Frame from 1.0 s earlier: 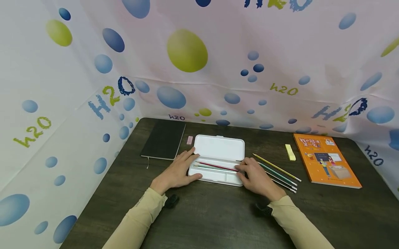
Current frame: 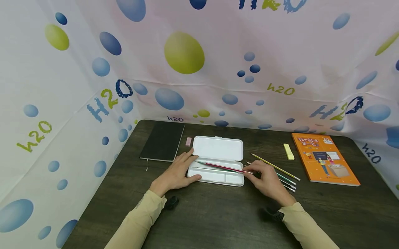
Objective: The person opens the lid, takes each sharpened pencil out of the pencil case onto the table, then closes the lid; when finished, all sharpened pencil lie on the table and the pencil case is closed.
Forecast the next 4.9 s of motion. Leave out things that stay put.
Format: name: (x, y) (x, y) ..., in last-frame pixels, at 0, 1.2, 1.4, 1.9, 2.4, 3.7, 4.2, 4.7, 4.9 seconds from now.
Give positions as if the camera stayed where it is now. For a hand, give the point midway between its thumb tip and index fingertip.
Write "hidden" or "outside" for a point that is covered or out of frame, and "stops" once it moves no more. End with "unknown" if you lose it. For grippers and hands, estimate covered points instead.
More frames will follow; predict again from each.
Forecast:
red pencil: (228, 169) (274, 181) (274, 184) stops
right hand: (243, 173) (292, 191) (293, 195) (290, 196) (268, 181) (233, 172) stops

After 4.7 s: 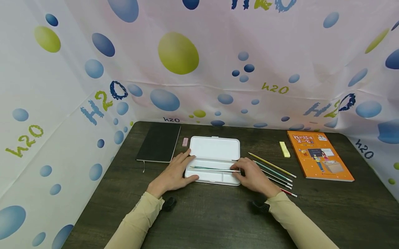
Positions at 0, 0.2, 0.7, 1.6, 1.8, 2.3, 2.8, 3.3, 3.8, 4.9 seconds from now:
gray-blue pencil: (217, 169) (218, 169) (225, 170) (261, 176) (269, 182) (273, 189) stops
right hand: (231, 172) (231, 172) (240, 174) (279, 183) (288, 189) (292, 198) (290, 203) (286, 196) (259, 180) (230, 171)

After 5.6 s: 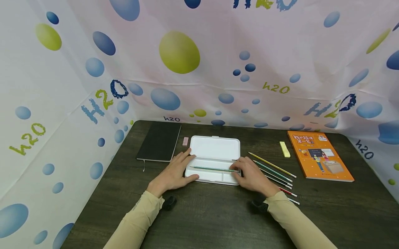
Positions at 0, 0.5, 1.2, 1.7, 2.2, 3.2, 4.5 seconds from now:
teal green pencil: (214, 169) (216, 169) (223, 167) (239, 166) (267, 178) (272, 195) (272, 194)
right hand: (231, 173) (231, 173) (239, 171) (256, 172) (285, 186) (292, 206) (276, 191)

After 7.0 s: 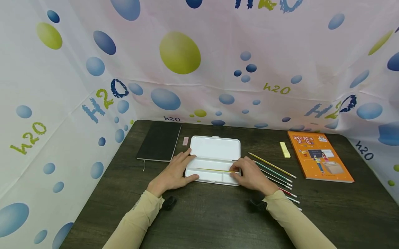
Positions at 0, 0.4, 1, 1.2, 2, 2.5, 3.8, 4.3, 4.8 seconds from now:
yellow pencil: (216, 170) (217, 170) (219, 170) (221, 170) (255, 174) (274, 190) (275, 202) stops
right hand: (230, 174) (230, 174) (234, 173) (237, 172) (272, 181) (290, 199) (294, 216) (292, 207) (275, 184)

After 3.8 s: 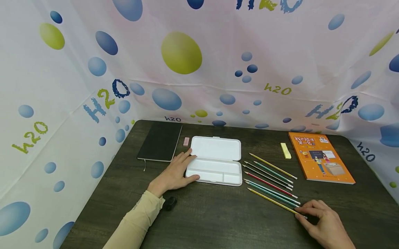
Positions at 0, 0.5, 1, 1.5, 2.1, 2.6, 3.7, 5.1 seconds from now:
white pencil case: (215, 162) (215, 162) (215, 162) (215, 162) (215, 162) (214, 160) (214, 165) (214, 171)
right hand: (295, 217) (293, 208) (276, 185) (252, 162) (239, 144) (239, 142) (243, 154) (234, 174)

